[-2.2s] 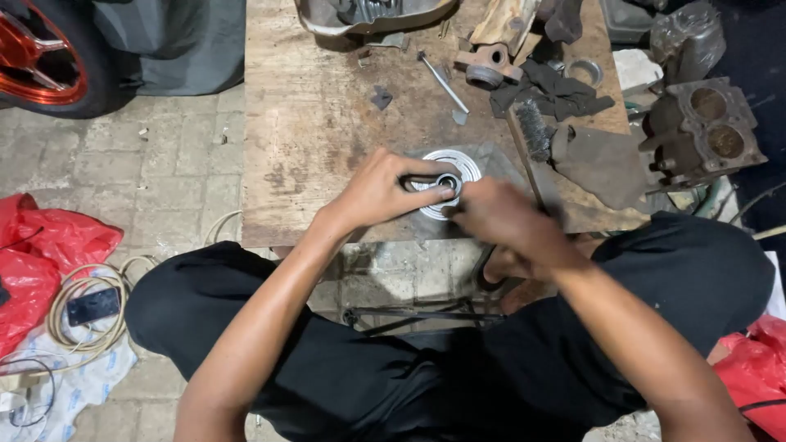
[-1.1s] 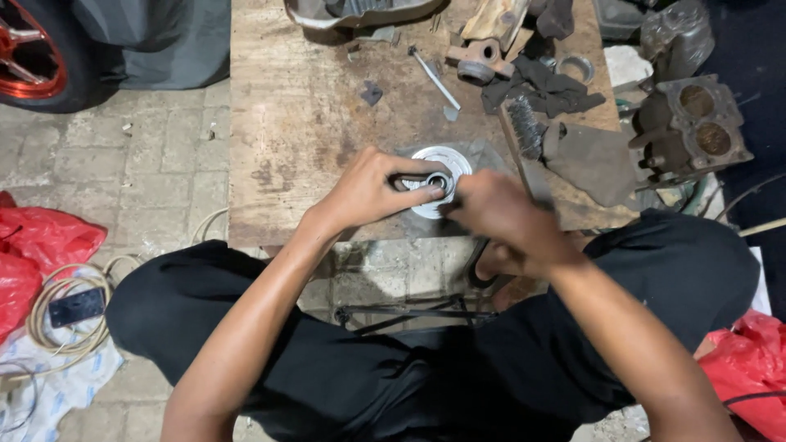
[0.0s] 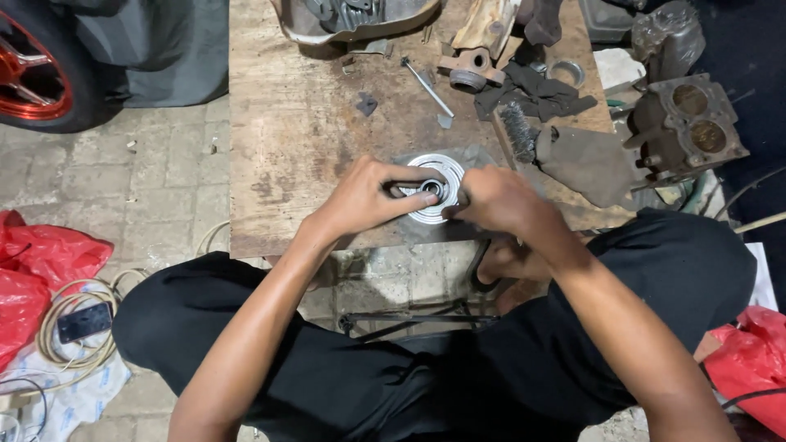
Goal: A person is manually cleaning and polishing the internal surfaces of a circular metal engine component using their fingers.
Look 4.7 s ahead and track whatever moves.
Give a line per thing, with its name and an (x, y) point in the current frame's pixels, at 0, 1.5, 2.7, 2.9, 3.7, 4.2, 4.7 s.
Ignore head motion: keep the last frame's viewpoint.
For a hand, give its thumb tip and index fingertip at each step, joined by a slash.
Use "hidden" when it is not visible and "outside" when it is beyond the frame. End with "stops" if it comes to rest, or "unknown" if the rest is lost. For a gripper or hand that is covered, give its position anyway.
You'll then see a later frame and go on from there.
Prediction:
right hand: (455, 211)/(468, 200) (461, 218)/(461, 186) (441, 227)/(451, 205) (427, 219)/(457, 204) (446, 226)/(457, 185) (444, 217)/(457, 219) (446, 226)/(463, 219)

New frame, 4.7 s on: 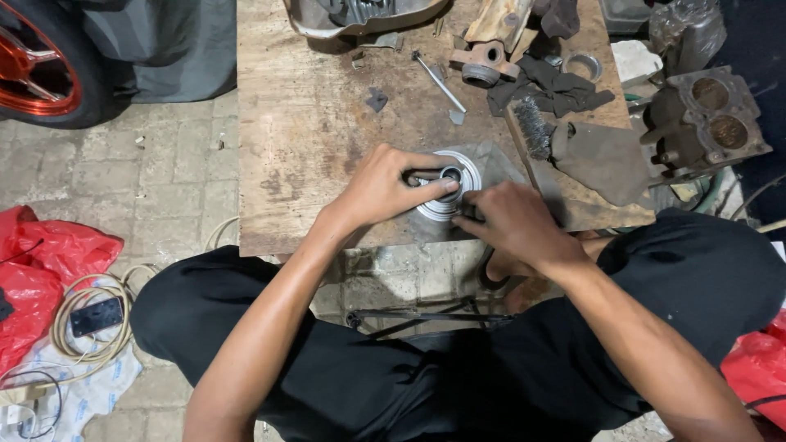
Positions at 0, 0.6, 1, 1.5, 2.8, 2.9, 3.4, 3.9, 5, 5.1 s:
small dark piece of sandpaper: (469, 211) (463, 214) (509, 184) (482, 198) (463, 204) (471, 199) (472, 198) (458, 207) (451, 211) (444, 209)
right hand: (458, 222)/(475, 215) (450, 226)/(466, 225) (494, 196)/(503, 193) (472, 211)/(473, 196) (454, 217)/(461, 199) (458, 217)/(466, 196) (460, 219)/(470, 201) (448, 219)/(458, 210) (440, 221)/(458, 220) (435, 216)/(454, 219)

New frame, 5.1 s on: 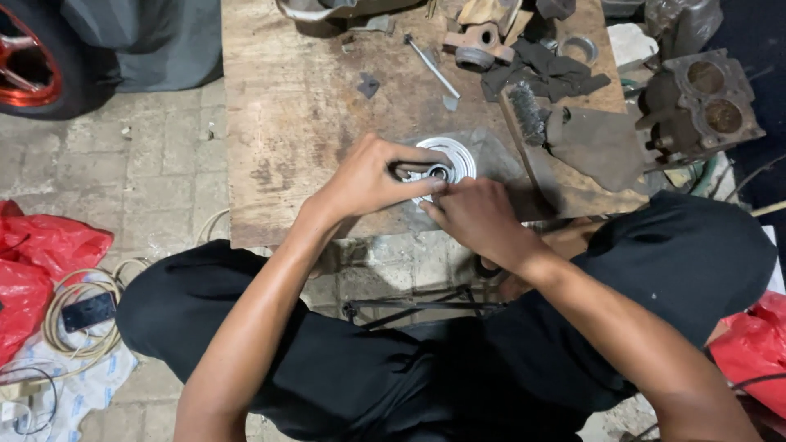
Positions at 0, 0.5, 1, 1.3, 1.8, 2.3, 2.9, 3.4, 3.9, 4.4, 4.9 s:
small dark piece of sandpaper: (437, 200) (448, 198) (451, 197) (450, 200) (453, 198) (435, 203) (454, 201) (449, 203) (436, 201) (444, 200) (452, 201)
right hand: (428, 207)/(447, 210) (442, 208)/(452, 203) (441, 209)/(458, 203) (439, 207)/(454, 204) (442, 212)/(454, 201) (426, 211)/(450, 215) (447, 211)/(472, 206) (440, 212)/(460, 211) (427, 208)/(447, 213) (434, 208)/(452, 211) (441, 208)/(459, 208)

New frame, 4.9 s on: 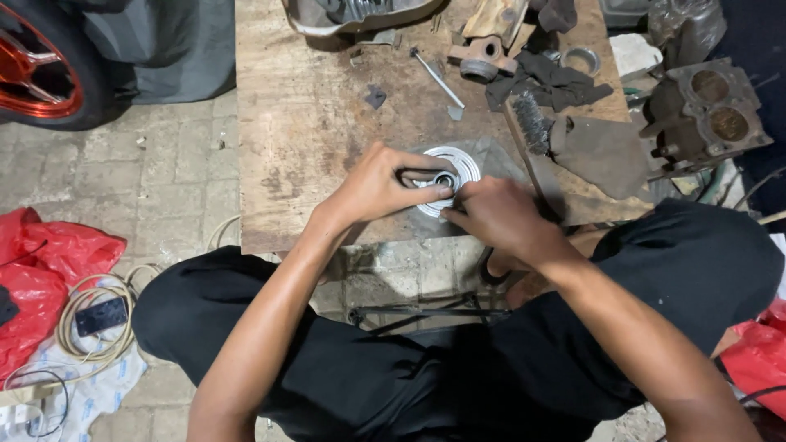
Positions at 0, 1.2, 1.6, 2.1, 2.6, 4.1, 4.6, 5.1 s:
small dark piece of sandpaper: (458, 207) (449, 210) (450, 205) (455, 207) (481, 204) (472, 203) (478, 203) (465, 209)
right hand: (448, 214)/(465, 214) (438, 215)/(457, 220) (438, 208)/(454, 212) (447, 215)/(462, 212) (469, 225)/(499, 226) (453, 209)/(463, 210) (460, 206)/(463, 199) (450, 215)/(460, 212)

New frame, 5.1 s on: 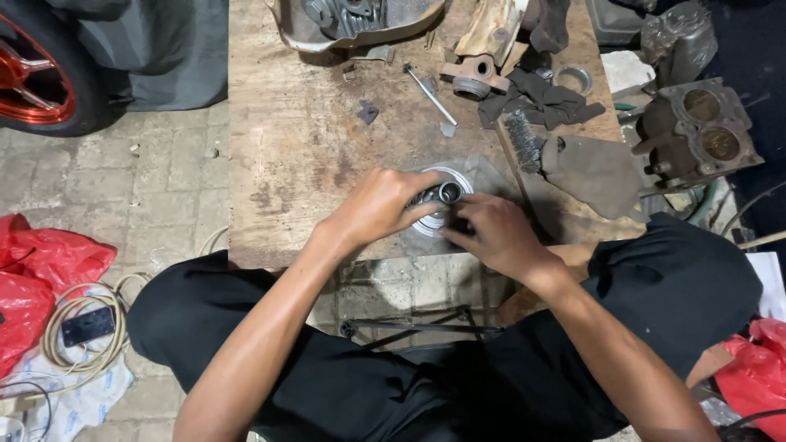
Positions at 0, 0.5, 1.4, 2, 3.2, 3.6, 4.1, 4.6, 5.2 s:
right hand: (444, 231)/(454, 228) (439, 232)/(468, 238) (434, 232)/(463, 232) (449, 239)/(470, 227) (447, 233)/(464, 229) (443, 225)/(463, 234) (437, 230)/(461, 232) (449, 228)/(468, 225) (436, 228)/(460, 227)

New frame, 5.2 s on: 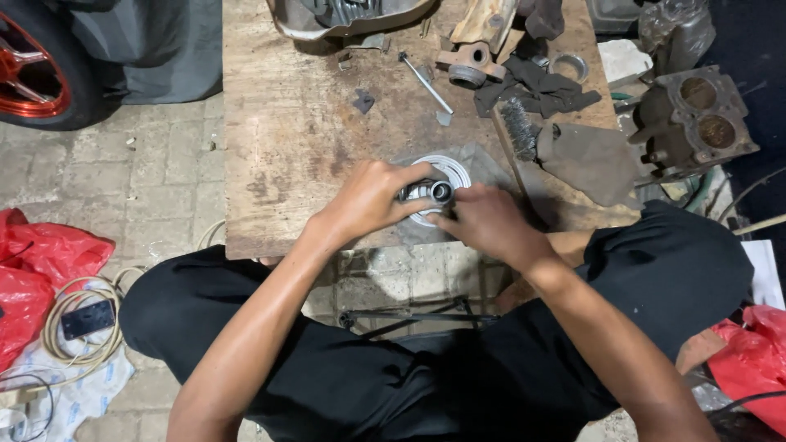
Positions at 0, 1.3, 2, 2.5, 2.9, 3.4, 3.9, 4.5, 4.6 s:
small dark piece of sandpaper: (447, 214) (462, 206) (450, 213) (468, 210) (458, 217) (454, 221) (447, 215) (456, 209) (451, 213)
right hand: (430, 219)/(454, 218) (453, 222)/(467, 220) (436, 222)/(460, 226) (450, 224)/(459, 216) (441, 225)/(449, 216) (439, 227)/(453, 219) (438, 229)/(456, 219) (443, 228)/(458, 218) (430, 224)/(452, 222)

